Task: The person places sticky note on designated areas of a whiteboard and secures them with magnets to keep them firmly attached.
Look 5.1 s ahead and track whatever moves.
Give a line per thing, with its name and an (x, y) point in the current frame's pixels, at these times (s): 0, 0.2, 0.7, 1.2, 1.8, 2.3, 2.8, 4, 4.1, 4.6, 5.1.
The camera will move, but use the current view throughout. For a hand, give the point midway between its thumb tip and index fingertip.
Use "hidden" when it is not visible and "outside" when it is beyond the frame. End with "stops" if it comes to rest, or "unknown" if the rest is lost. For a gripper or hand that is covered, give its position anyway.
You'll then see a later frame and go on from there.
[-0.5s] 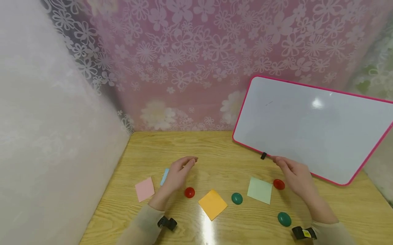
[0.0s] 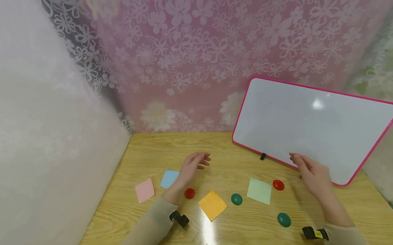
pink-framed whiteboard: (309, 127) (309, 127) (309, 127) (309, 127) (309, 127) (309, 127) (310, 128) (308, 129) (308, 129) (303, 128) (293, 128)
left hand: (211, 153) (217, 151) (224, 142) (226, 135) (233, 132) (238, 131) (238, 130) (240, 129) (239, 130) (236, 130) (230, 134)
right hand: (296, 156) (308, 153) (330, 151) (347, 148) (368, 146) (380, 149) (374, 154) (374, 161) (374, 161) (367, 157) (354, 152)

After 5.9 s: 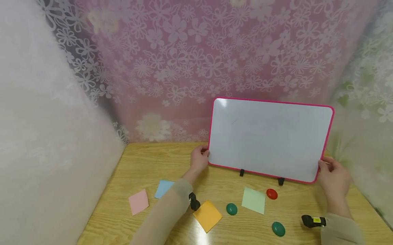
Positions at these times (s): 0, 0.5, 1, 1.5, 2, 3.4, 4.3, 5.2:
pink-framed whiteboard: (268, 140) (259, 139) (251, 138) (244, 138) (236, 138) (221, 138) stops
left hand: (213, 150) (206, 152) (200, 153) (195, 155) (188, 156) (176, 157) (173, 152) (170, 169)
right hand: (324, 159) (315, 157) (307, 154) (299, 153) (291, 152) (275, 150) (274, 150) (269, 168)

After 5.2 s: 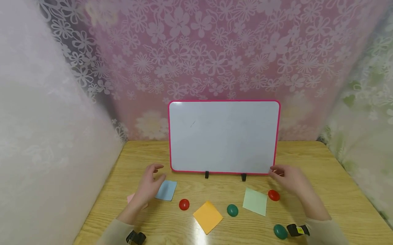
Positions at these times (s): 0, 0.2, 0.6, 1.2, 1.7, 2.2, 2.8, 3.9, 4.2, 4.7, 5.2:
pink sticky note: (131, 199) (131, 199) (131, 199) (131, 199) (141, 201) (140, 201) (140, 201) (141, 202) (140, 203) (141, 204) (144, 200)
left hand: (169, 170) (164, 173) (157, 181) (148, 190) (147, 193) (146, 195) (148, 193) (146, 194) (146, 193) (144, 192) (144, 188)
right hand: (273, 171) (270, 176) (270, 182) (273, 192) (274, 195) stops

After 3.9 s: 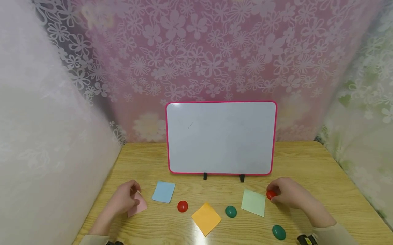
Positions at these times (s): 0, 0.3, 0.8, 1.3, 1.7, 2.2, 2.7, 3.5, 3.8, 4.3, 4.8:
pink sticky note: (138, 204) (137, 205) (138, 207) (141, 202) (142, 198) (142, 198) (144, 197) (150, 190) (155, 188) (163, 182) (174, 174)
round red magnet: (271, 195) (271, 194) (271, 194) (272, 196) (272, 196) (272, 195) (271, 195) (269, 191) (267, 190) (262, 184) (250, 174)
left hand: (144, 196) (144, 195) (142, 194) (142, 190) (143, 186) (143, 187) (144, 185) (148, 180) (152, 178) (162, 172) (173, 163)
right hand: (272, 195) (272, 196) (272, 195) (273, 197) (273, 197) (273, 196) (272, 196) (268, 193) (267, 191) (263, 185) (252, 175)

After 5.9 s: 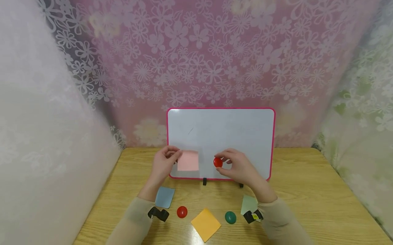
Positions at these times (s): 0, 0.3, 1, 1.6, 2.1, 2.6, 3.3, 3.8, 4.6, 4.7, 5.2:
pink sticky note: (188, 161) (188, 159) (191, 157) (190, 157) (191, 156) (191, 155) (190, 151) (190, 149) (189, 146) stops
round red magnet: (218, 162) (214, 161) (208, 154) (208, 154) (206, 152) (204, 151) (201, 148) (200, 146) (199, 142) stops
left hand: (185, 151) (186, 150) (188, 148) (188, 148) (188, 147) (188, 146) (188, 142) (188, 140) (188, 137) stops
right hand: (220, 164) (215, 163) (211, 156) (210, 156) (208, 154) (206, 153) (203, 149) (203, 147) (201, 144) stops

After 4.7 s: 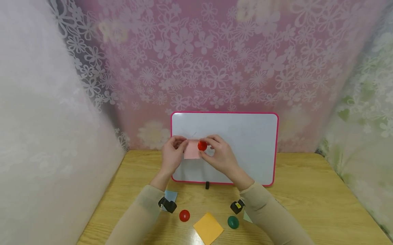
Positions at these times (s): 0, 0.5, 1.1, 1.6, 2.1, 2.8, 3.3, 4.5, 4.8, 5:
pink sticky note: (193, 149) (193, 149) (193, 148) (192, 146) (191, 142) (190, 138) stops
round red magnet: (202, 146) (203, 145) (202, 144) (199, 139) (197, 135) (196, 130) (195, 128) stops
left hand: (191, 140) (192, 140) (192, 139) (192, 136) (192, 132) (191, 128) stops
right hand: (204, 147) (205, 146) (204, 144) (201, 140) (199, 135) (198, 130) (198, 128) stops

